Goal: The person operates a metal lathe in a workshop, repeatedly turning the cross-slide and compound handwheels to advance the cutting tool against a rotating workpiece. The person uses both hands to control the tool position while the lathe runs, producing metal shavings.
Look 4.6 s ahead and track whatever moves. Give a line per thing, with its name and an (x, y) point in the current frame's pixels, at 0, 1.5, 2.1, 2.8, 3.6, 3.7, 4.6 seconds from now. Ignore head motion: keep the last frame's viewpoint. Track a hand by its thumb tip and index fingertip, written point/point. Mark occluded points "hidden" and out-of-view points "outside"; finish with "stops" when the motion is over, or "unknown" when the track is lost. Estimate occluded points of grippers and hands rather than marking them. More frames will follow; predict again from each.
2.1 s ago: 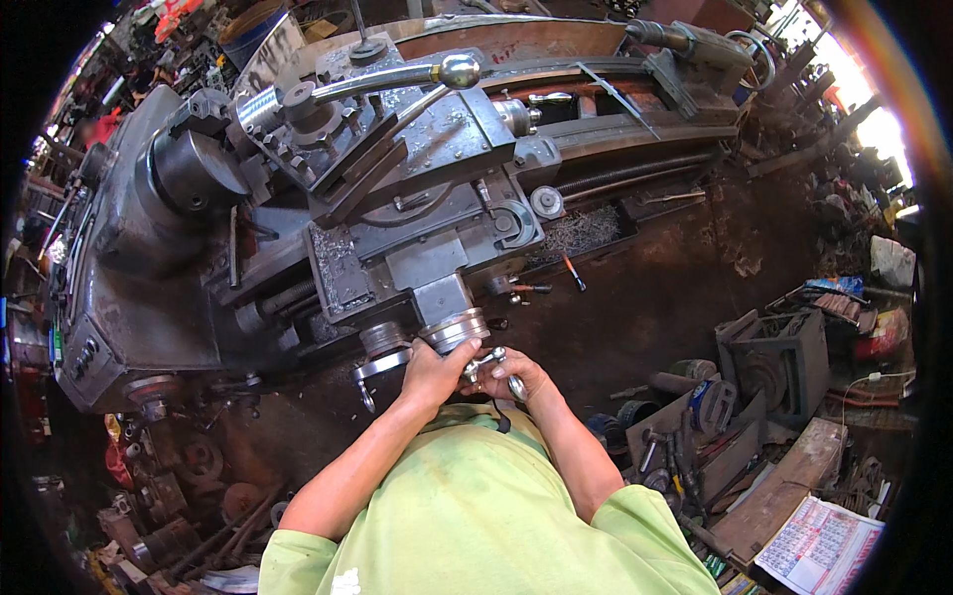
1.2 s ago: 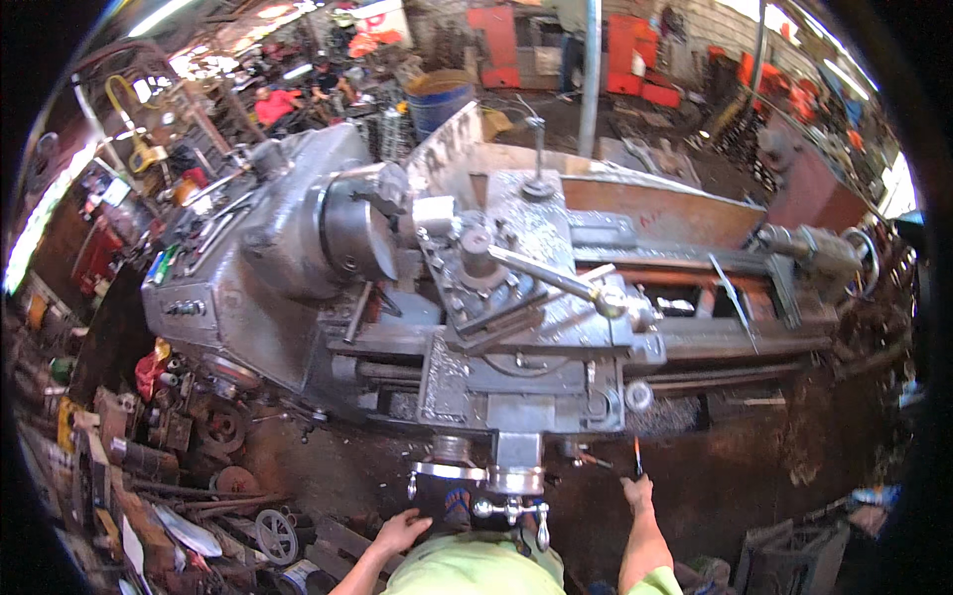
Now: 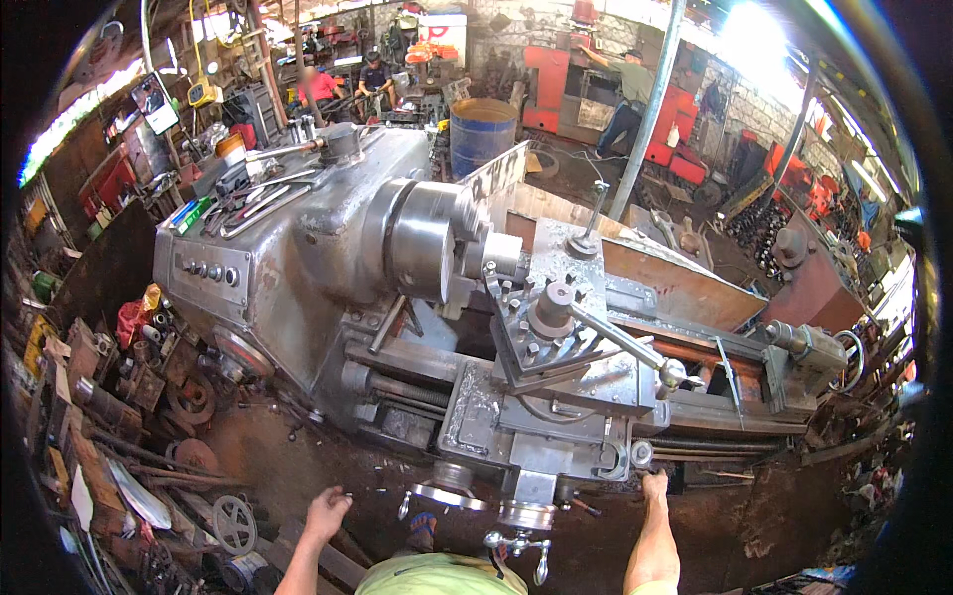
left hand: (348, 501)/(340, 489) (259, 268)/(240, 244) (256, 268)/(238, 245) stops
right hand: (640, 472)/(650, 470) (523, 533)/(549, 522) (523, 533)/(548, 522) (524, 532)/(552, 523) (532, 530)/(555, 517) (532, 531)/(553, 516) (545, 543)/(547, 549)

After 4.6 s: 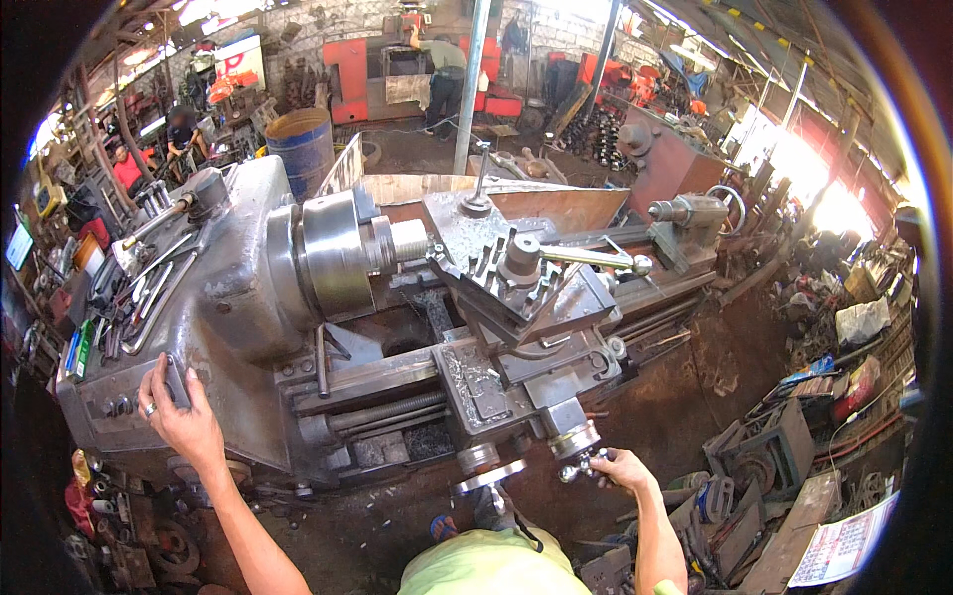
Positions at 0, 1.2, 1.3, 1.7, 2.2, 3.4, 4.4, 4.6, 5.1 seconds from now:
orange lever with black grip: hidden hidden (599, 414) (635, 381) (611, 404) stops
left hand: (183, 374)/(160, 357) (174, 373)/(152, 355) (171, 373)/(149, 357) (147, 355)/(121, 350) (160, 365)/(131, 356) (182, 360)/(148, 348) (184, 361)/(153, 345) stops
right hand: (591, 461)/(593, 466) (545, 498)/(561, 500) (553, 505)/(565, 508) (620, 393)/(628, 386) (611, 417)/(616, 414) (614, 278)/(602, 285) (628, 424)/(627, 421) (594, 481)/(585, 482) (556, 492)/(560, 494)

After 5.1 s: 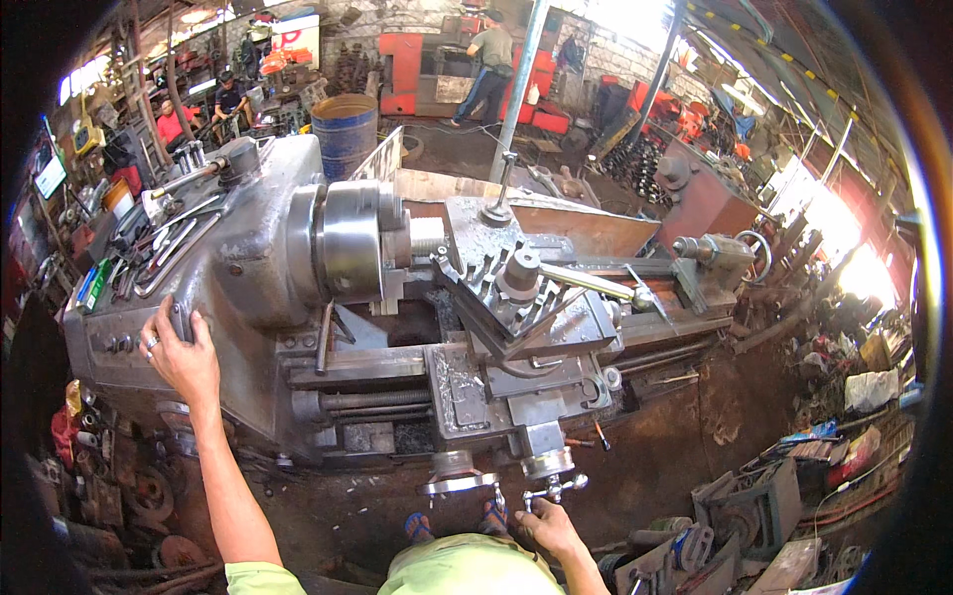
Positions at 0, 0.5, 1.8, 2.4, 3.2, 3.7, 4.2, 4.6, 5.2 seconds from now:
left hand: (189, 315)/(166, 297) (190, 316)/(167, 298) (193, 330)/(171, 304) (192, 329)/(171, 302) (197, 331)/(172, 306) (505, 486)/(498, 476) (527, 477)/(533, 473) (532, 478)/(532, 471) (535, 477)/(533, 472)
right hand: (523, 510)/(527, 514) (538, 508)/(548, 510) (546, 499)/(546, 502) (555, 496)/(525, 510) (549, 507)/(559, 495) (549, 508)/(541, 497) (561, 504)/(542, 498) (565, 503)/(542, 496) (569, 502)/(541, 494)

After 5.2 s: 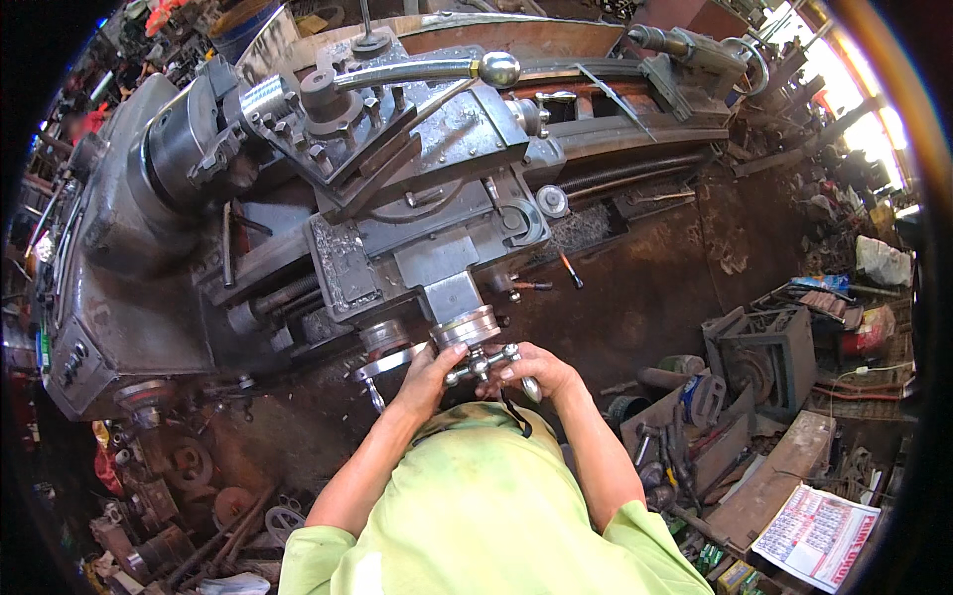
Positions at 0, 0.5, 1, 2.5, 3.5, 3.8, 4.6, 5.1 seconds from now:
left hand: (459, 346)/(467, 334) (414, 363)/(426, 357) (351, 371)/(359, 361) (95, 327)/(68, 322) (210, 344)/(182, 330) (445, 361)/(444, 346) (453, 347)/(456, 334) (464, 346)/(461, 334)
right hand: (507, 375)/(478, 364) (442, 409)/(442, 412) (563, 281)/(573, 278) (549, 340)/(550, 335) (503, 373)/(501, 353) (486, 367)/(487, 329) (487, 363)/(478, 331) (491, 364)/(471, 340)

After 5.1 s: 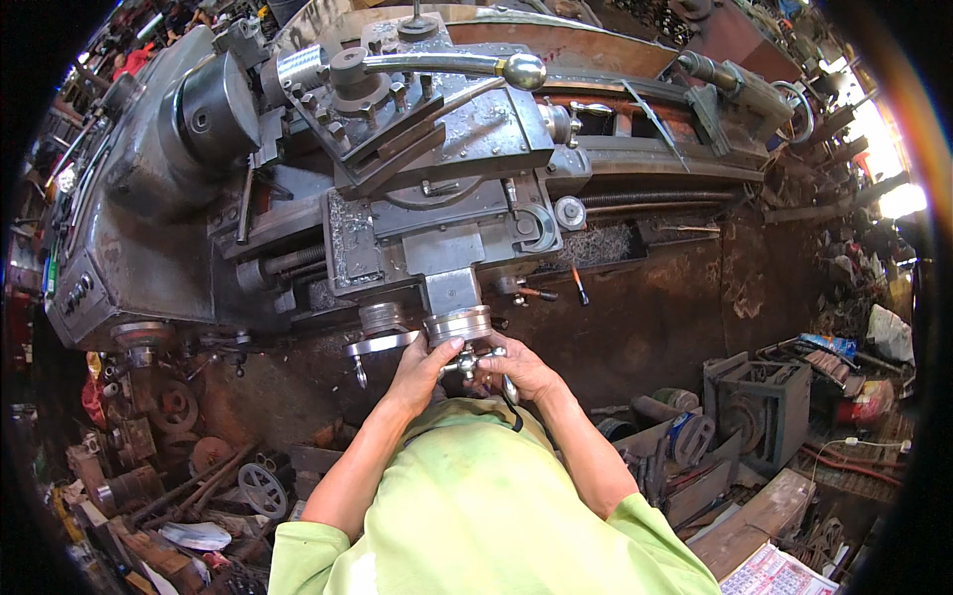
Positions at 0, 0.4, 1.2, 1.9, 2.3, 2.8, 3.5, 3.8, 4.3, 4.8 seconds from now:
orange lever with black grip: (579, 286) (579, 286) (581, 292) (594, 231) (598, 235) hidden hidden hidden hidden hidden
left hand: (456, 340)/(457, 328) (459, 340)/(457, 326) (400, 410)/(398, 411) (373, 452)/(363, 457) (346, 415)/(337, 414) (235, 344)/(227, 329) (106, 248)/(87, 238) (106, 253)/(85, 245) stops
right hand: (481, 363)/(466, 336) (481, 362)/(466, 337) (575, 316)/(588, 314) (586, 232)/(600, 235) (585, 237)/(596, 234) (582, 294)/(597, 287) (543, 333)/(553, 317) (475, 352)/(518, 311) (469, 349)/(514, 314) (469, 348)/(513, 314)

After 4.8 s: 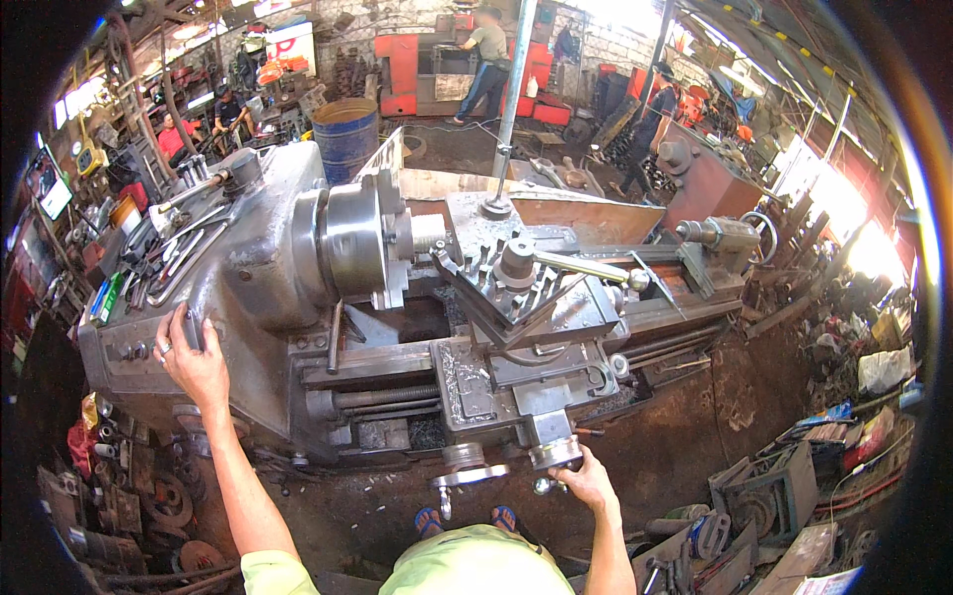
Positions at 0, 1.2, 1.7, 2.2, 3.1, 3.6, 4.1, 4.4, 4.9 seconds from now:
orange lever with black grip: hidden hidden hidden hidden hidden hidden hidden (622, 390) (612, 431)
left hand: (201, 325)/(182, 304) (199, 326)/(179, 306) (200, 329)/(182, 307) (199, 330)/(183, 308) (192, 330)/(177, 309) (188, 320)/(174, 304) (179, 306)/(156, 296) (182, 318)/(157, 304) (183, 321)/(156, 306)
right hand: (551, 473)/(577, 447) (555, 471)/(576, 448) (559, 470)/(573, 448) (559, 469)/(572, 447) (578, 483)/(584, 481) (558, 488)/(560, 492) (613, 434)/(621, 436) (618, 393)/(623, 385) (608, 445)/(618, 428)

